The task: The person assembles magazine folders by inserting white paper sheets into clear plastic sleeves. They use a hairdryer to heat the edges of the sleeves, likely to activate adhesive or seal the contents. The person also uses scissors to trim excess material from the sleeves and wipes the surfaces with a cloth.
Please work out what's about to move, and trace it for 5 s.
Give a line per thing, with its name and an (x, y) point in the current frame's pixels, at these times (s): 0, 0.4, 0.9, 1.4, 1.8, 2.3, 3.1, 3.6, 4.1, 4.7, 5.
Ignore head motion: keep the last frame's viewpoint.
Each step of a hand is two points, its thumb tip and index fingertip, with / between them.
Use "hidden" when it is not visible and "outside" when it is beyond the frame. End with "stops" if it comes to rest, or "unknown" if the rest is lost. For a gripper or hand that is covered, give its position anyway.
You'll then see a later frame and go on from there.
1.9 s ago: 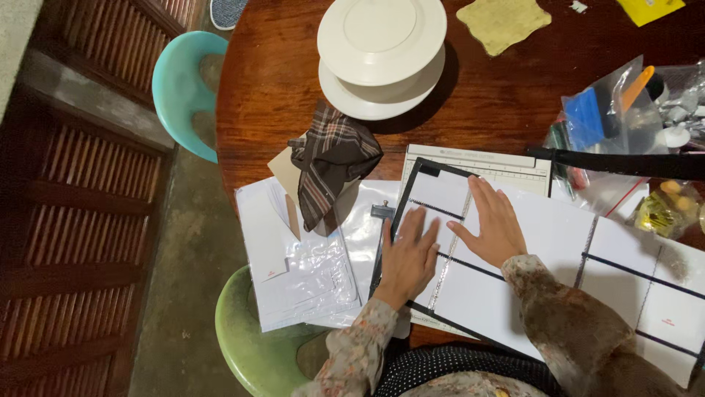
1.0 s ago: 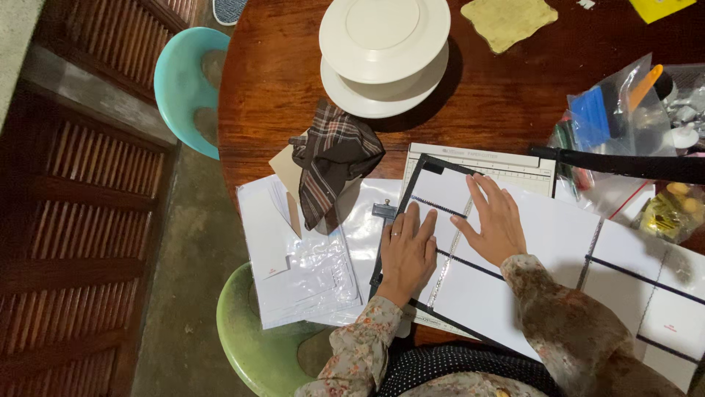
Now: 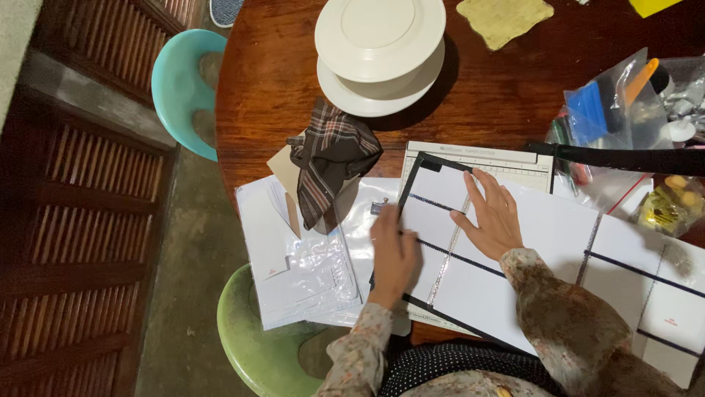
pink plaid magazine folder with black trim: (540, 268) (539, 269) (546, 270) (535, 273) (537, 293) (503, 282) (483, 305) (483, 282) (465, 230) (478, 285) (499, 296)
brown plaid cloth: (332, 157) (332, 157) (332, 157) (332, 157) (332, 157) (332, 157) (332, 157) (332, 157) (332, 157) (356, 158) (457, 211)
left hand: (409, 232)/(397, 205) (415, 230)/(414, 203) (418, 228)/(412, 201) (385, 237)/(380, 223) (382, 242)/(379, 232) (356, 271)/(358, 255) (398, 338)/(413, 331) (394, 303)/(394, 296) (344, 179)/(324, 162) (348, 142)/(350, 135) (487, 216)/(479, 179)
right hand: (452, 212)/(465, 175) (453, 213)/(460, 178) (450, 213)/(460, 175) (700, 335)/outside outside (580, 378)/(602, 296) (544, 304)/(536, 264) (577, 254)/(556, 230) (514, 217)/(539, 185) (627, 373)/(616, 340) outside/(593, 366)

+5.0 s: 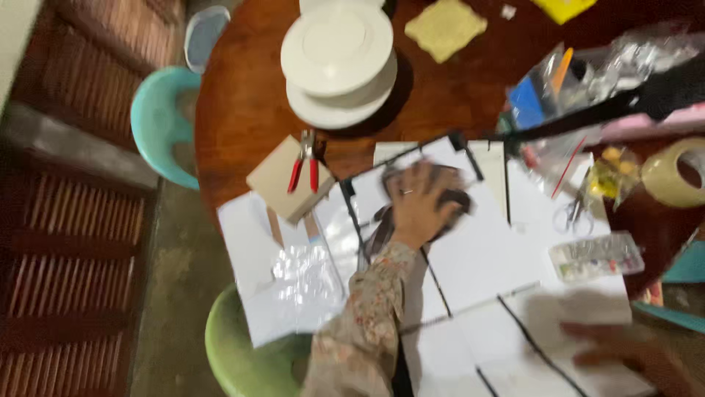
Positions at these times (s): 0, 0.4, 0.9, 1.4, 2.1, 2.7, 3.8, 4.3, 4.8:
pink plaid magazine folder with black trim: (474, 281) (464, 284) (449, 268) (427, 232) (431, 226) (455, 256) (456, 265) (449, 262) (452, 270)
brown plaid cloth: (424, 201) (444, 284) (365, 278) (232, 348) (337, 265) (281, 239) (276, 243) stops
left hand: (450, 201)/(438, 169) (463, 306)/(468, 283) (381, 283)/(377, 260) (184, 369)/(198, 336) (309, 278)/(306, 268) (265, 250)/(249, 229) (386, 298)/(378, 308) (380, 296)/(365, 309) (392, 288)/(394, 258)
right hand: (582, 367)/(563, 331) (585, 352)/(568, 354) (580, 346)/(551, 345) (507, 244)/(506, 223) (486, 221)/(489, 199) (587, 332)/(580, 303) (573, 322)/(586, 324) (568, 325)/(578, 324) (563, 285)/(544, 266)

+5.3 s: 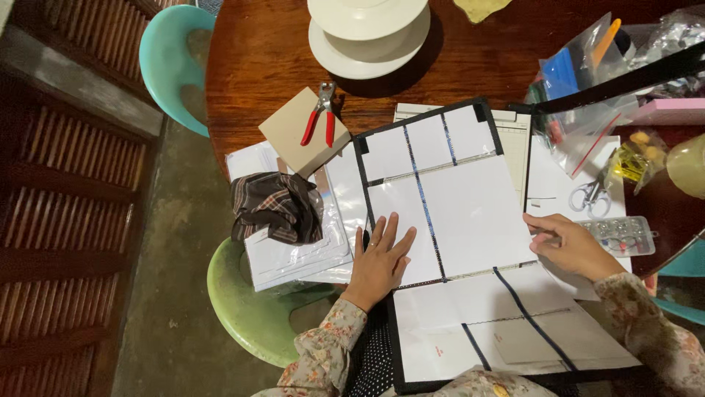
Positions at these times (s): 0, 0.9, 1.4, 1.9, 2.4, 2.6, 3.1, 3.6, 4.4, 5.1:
pink plaid magazine folder with black trim: (463, 248) (485, 238) (501, 233) (500, 233) (495, 233) (498, 233) (503, 231) (519, 229) stops
small lavender-handled scissors: (594, 195) (600, 188) (552, 192) (492, 169) (501, 155) (501, 154) (499, 158) (546, 185) (611, 200) (634, 205)
left hand: (407, 259)/(414, 228) (477, 215)/(483, 210) (547, 200)/(547, 188) (477, 192)/(477, 173) (471, 171)/(483, 158) (473, 170)/(483, 159) (472, 176)/(481, 165) (533, 204)/(540, 185) (579, 208)/(585, 205) (589, 215)/(604, 203)
right hand: (532, 247)/(525, 219) (578, 198)/(586, 198) (555, 215)/(548, 213) (531, 146)/(529, 142) (525, 143)/(522, 144) (526, 144)/(523, 144) (527, 148)/(524, 143) (612, 192)/(613, 192) (662, 222)/(652, 225) (618, 317)/(589, 312)

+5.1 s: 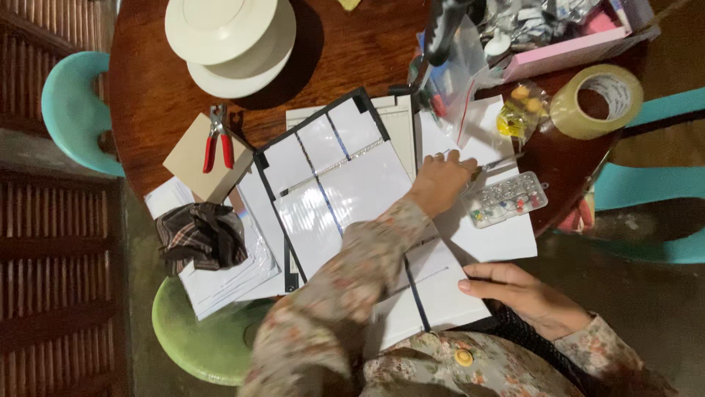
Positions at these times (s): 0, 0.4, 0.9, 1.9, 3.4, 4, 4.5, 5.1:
pink plaid magazine folder with black trim: (361, 226) (359, 235) (356, 235) (353, 234) (361, 231) (331, 195) (342, 188) (334, 173)
small lavender-handled scissors: (485, 169) (373, 272) (401, 278) (441, 189) (462, 154) stops
left hand: (456, 185)/(466, 170) (366, 293)/(386, 270) (374, 297)/(394, 276) (426, 208)/(435, 193) (313, 262)/(325, 229) (270, 227)/(278, 227) (274, 207)/(279, 209) (261, 175)/(268, 175)
right hand: (474, 284)/(462, 280) (460, 292)/(447, 281) (459, 297)/(444, 283) (471, 283)/(457, 275) (460, 224)/(430, 205) (399, 217)/(426, 200) (399, 143)/(409, 133) (401, 139)/(397, 133)

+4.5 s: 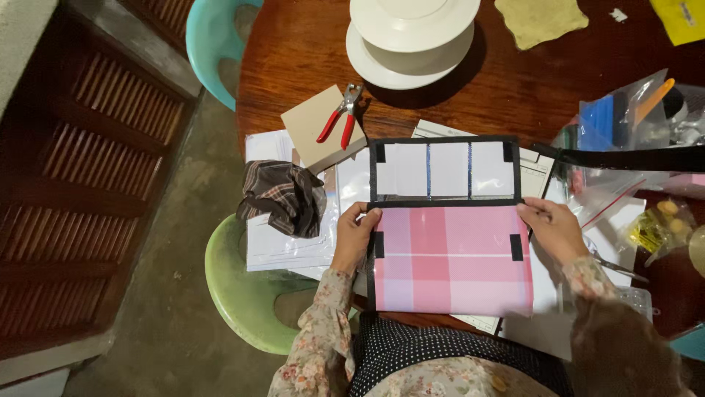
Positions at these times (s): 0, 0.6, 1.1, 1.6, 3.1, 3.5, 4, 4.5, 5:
pink plaid magazine folder with black trim: (449, 226) (453, 210) (451, 216) (449, 216) (438, 226) (439, 236) (435, 235) stops
left hand: (378, 210)/(378, 214) (379, 174)/(384, 176) (386, 167)/(379, 160) (441, 239)/(439, 202) (374, 195)/(367, 209) (375, 195)/(364, 210) (375, 195)/(362, 205) (374, 201)/(357, 205) (406, 242)/(407, 207)
right hand: (519, 209)/(528, 202) (532, 210)/(525, 200) (521, 217)/(523, 203) (521, 215)/(525, 206) (451, 265)/(435, 211) (496, 258)/(531, 240) (505, 248)/(512, 248) (502, 250)/(520, 247) (453, 274)/(466, 241)

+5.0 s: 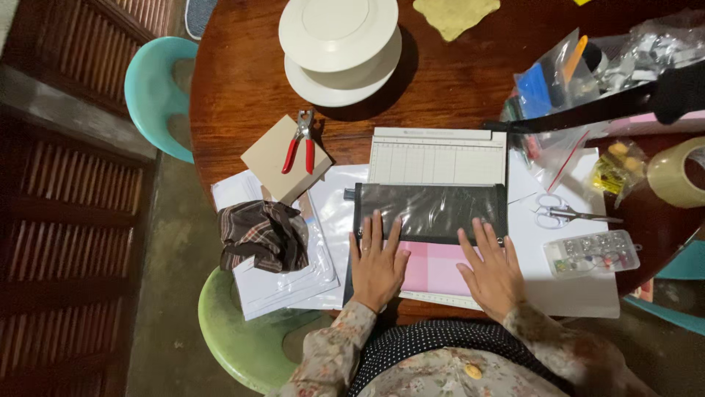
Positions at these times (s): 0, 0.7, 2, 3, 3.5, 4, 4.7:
pink plaid magazine folder with black trim: (430, 237) (439, 231) (430, 234) (426, 223) (427, 213) (428, 213) (435, 225)
left hand: (406, 249)/(396, 217) (379, 235)/(365, 213) (381, 247)/(383, 258) (365, 155)/(375, 159) (366, 157)/(356, 149) (421, 222)/(404, 193) (380, 288)/(383, 296)
right hand: (458, 266)/(461, 231) (441, 295)/(441, 241) (478, 251)/(492, 227) (471, 150)/(466, 152) (464, 151)/(481, 138) (414, 197)/(410, 167) (428, 276)/(418, 244)

